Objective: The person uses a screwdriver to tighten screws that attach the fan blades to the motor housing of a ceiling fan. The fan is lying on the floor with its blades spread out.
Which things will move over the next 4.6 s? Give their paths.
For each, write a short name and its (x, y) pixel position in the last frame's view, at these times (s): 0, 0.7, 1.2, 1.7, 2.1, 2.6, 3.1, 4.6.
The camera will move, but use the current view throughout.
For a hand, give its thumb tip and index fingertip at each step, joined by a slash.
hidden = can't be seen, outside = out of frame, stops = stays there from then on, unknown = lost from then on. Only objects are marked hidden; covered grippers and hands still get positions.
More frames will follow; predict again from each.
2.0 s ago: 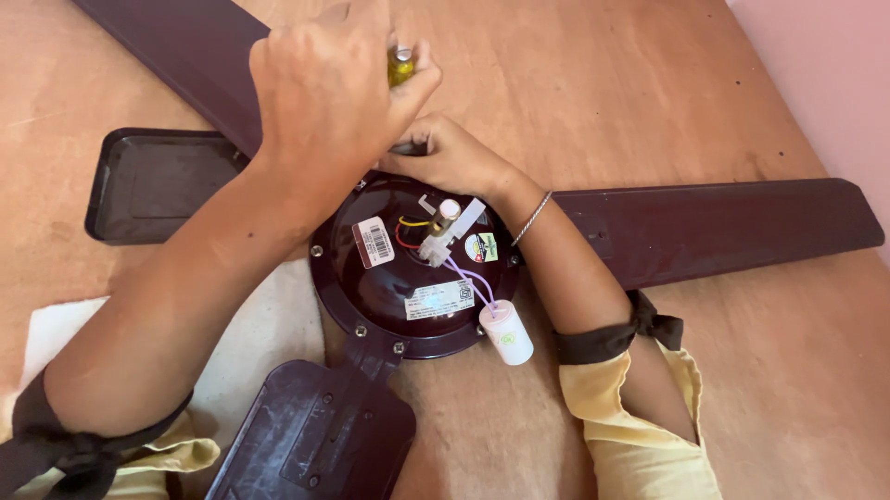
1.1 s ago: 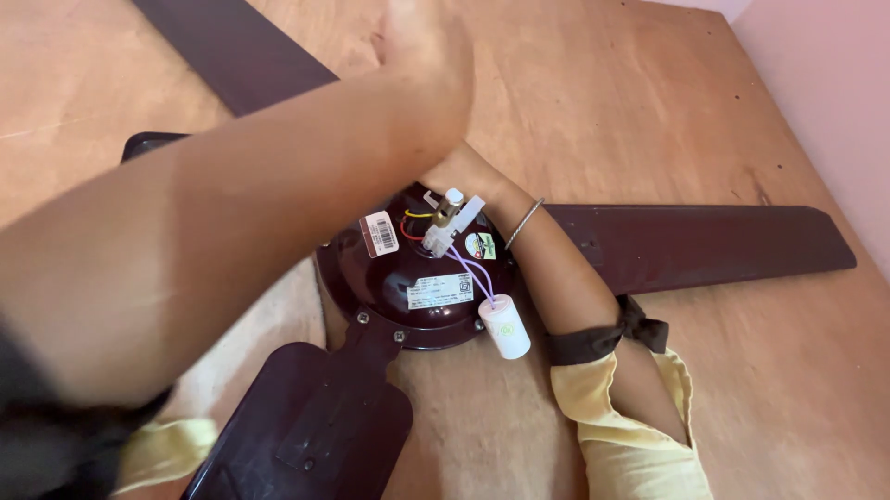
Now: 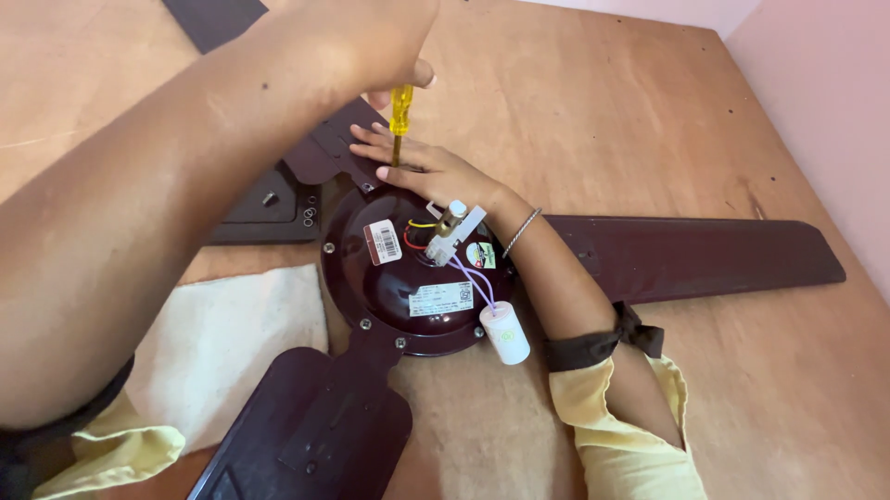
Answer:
yellow screwdriver: (399, 117) (398, 99) (413, 118) (402, 82) (400, 107) (405, 87) (402, 111) (396, 109)
left hand: (414, 77)/(389, 68) (403, 70)/(421, 47) (436, 104)/(422, 69) (435, 64)/(381, 55) (426, 77)/(436, 41) (442, 77)/(393, 46) (429, 86)/(406, 44) (415, 80)/(396, 40)
right hand: (381, 178)/(352, 152) (379, 172)/(352, 151) (405, 169)/(352, 149) (379, 165)/(377, 174) (381, 169)/(356, 159) (389, 165)/(376, 167) (387, 172)/(358, 155) (390, 182)/(360, 159)

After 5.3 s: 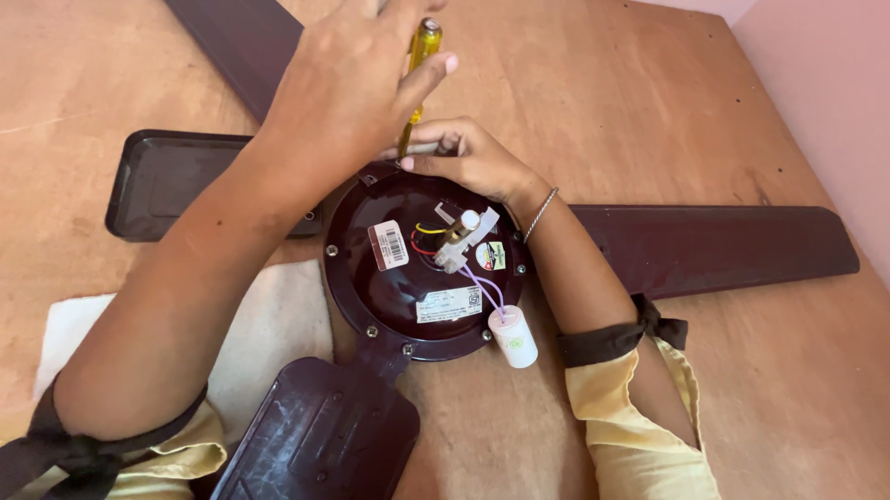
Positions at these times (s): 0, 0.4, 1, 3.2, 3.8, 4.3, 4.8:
yellow screwdriver: (416, 92) (413, 98) (408, 99) (336, 70) (247, 147) (86, 209) (240, 174)
dark maroon fan blade: (248, 53) (248, 53) (248, 53) (248, 53) (248, 53) (248, 53) (279, 61)
small metal screw: (399, 162) (398, 162) (397, 163) (392, 149) (395, 124) hidden hidden
left hand: (443, 60)/(420, 24) (435, 63)/(410, 38) (422, 54)/(443, 12) outside/(314, 15) (400, 137)/(374, 118) (251, 179)/(227, 166) (261, 184)/(230, 178)
right hand: (408, 165)/(386, 149) (432, 172)/(378, 141) (429, 176)/(373, 144) (403, 145)/(392, 129) (407, 129)/(417, 113) (388, 132)/(383, 115) (388, 169)/(373, 157)

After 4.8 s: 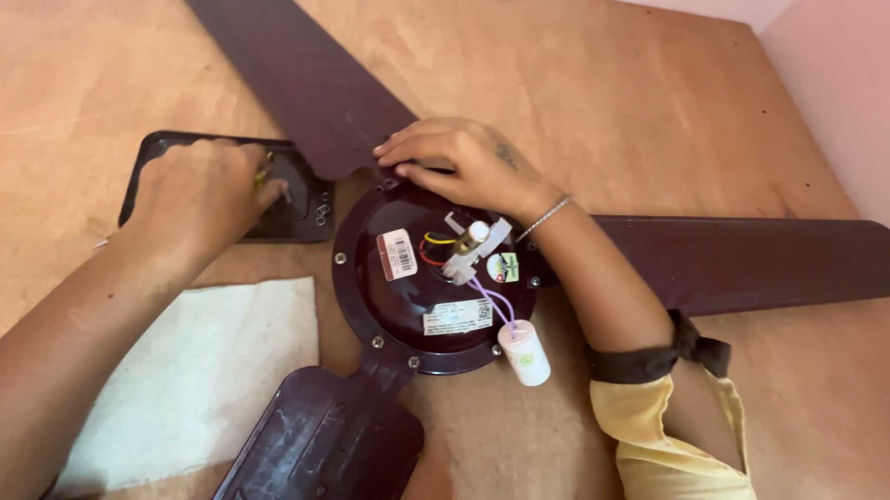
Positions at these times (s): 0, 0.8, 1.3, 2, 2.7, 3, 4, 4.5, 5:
yellow screwdriver: (259, 176) (237, 225) (298, 221) (249, 222) hidden hidden (222, 178) (211, 186) (352, 98)
dark maroon fan blade: (299, 67) (312, 72) (309, 73) (303, 82) (305, 90) stops
small metal screw: hidden hidden hidden hidden (311, 156) (366, 140) hidden hidden (374, 184)
left hand: (278, 187)/(248, 180) (288, 128)/(294, 145) (337, 130)/(340, 141) (319, 137)/(318, 148) (307, 147)/(296, 143) (364, 147)/(356, 130) (362, 184)/(363, 182) (366, 203)/(379, 164) (371, 110)/(371, 93)
right hand: (405, 175)/(391, 163) (410, 173)/(402, 161) (419, 148)/(404, 125) (421, 171)/(398, 139) (421, 176)/(399, 147) (430, 176)/(394, 148) (412, 178)/(396, 170) (396, 200)/(387, 179) (388, 193)/(377, 179)

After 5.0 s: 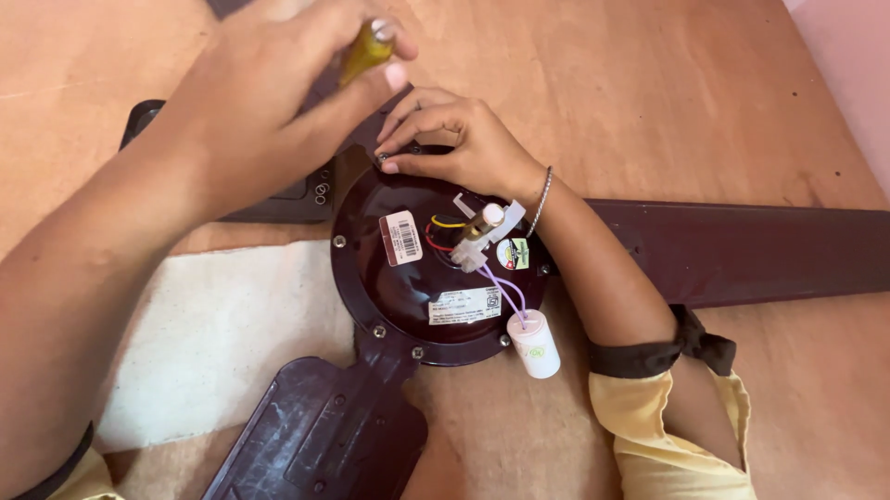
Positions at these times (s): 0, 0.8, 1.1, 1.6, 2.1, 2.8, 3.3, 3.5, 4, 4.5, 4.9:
yellow screwdriver: (362, 58) (381, 93) (386, 89) (389, 79) (392, 82) (392, 84) (415, 66) (396, 95) (400, 96) (392, 73) (383, 83)
left hand: (383, 74)/(383, 54) (383, 62)/(357, 43) (406, 75)/(381, 50) (391, 79)/(392, 36) (401, 88)/(385, 56) (403, 88)/(387, 50) (399, 98)/(402, 39) (436, 125)/(401, 40) (390, 104)/(419, 50) (392, 82)/(400, 47) (421, 89)/(408, 39)
right hand: (396, 169)/(385, 153) (399, 167)/(387, 153) (401, 164)/(379, 136) (400, 152)/(399, 137) (398, 152)/(398, 130) (398, 155)/(397, 136) (407, 150)/(399, 131) (415, 149)/(398, 124) (405, 152)/(393, 132) (400, 154)/(393, 105) (396, 158)/(394, 135)

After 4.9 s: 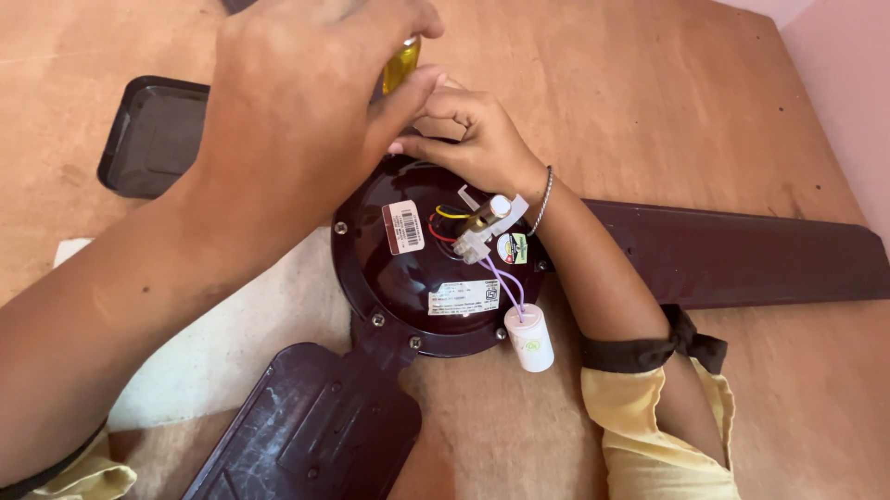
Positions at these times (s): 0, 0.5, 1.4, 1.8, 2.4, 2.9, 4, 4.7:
yellow screwdriver: (398, 72) (402, 104) (392, 64) (415, 68) (402, 60) (401, 96) (399, 93) (90, 90)
left hand: (435, 80)/(426, 28) (432, 105)/(434, 29) (422, 68)/(394, 26) (412, 88)/(424, 16) (412, 77)/(395, 32) (412, 81)/(443, 27) (411, 103)/(447, 67) (297, 75)/(283, 57)
right hand: (400, 151)/(399, 127) (406, 147)/(394, 118) (393, 151)/(406, 132) (402, 148)/(386, 120) (400, 142)/(401, 130) (393, 145)/(397, 129) (388, 148)/(385, 118) (416, 139)/(383, 121)

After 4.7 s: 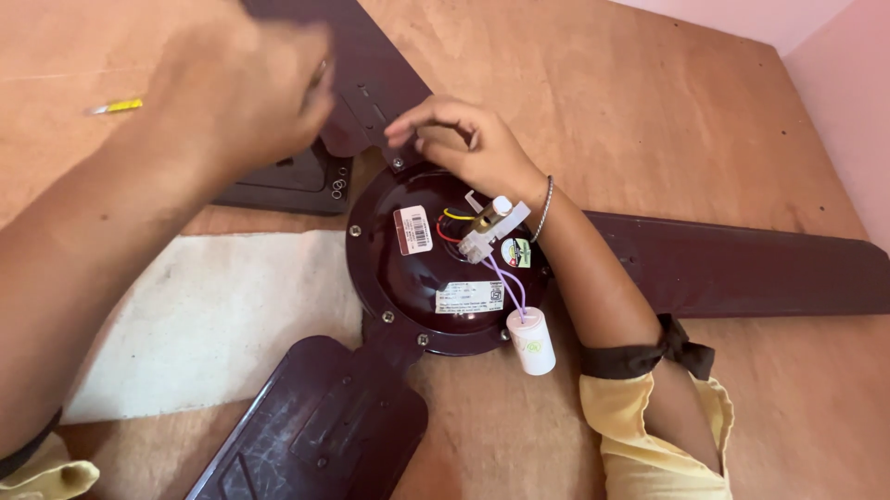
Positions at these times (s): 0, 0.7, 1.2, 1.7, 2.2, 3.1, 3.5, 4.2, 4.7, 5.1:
yellow screwdriver: (133, 104) (208, 124) (342, 143) (300, 134) (300, 135) (398, 58) (434, 73) (432, 81) (436, 78) (449, 66)
small metal screw: (284, 162) hidden hidden hidden hidden (432, 143) stops
left hand: (320, 92)/(307, 75) (308, 129)/(292, 108) (422, 143)/(420, 125) (417, 142)/(428, 133) (421, 149)/(418, 127) (423, 56)/(418, 45) (469, 10)/(437, 37) (463, 26)/(433, 50) (465, 52)/(425, 32) (468, 58)/(432, 29)
right hand: (427, 152)/(398, 135) (434, 153)/(416, 103) (442, 156)/(419, 107) (437, 155)/(414, 108) (449, 167)/(428, 130) (439, 157)/(437, 144) (437, 158)/(437, 147) (438, 157)/(441, 146) (460, 144)/(438, 131) (457, 125)/(446, 104)

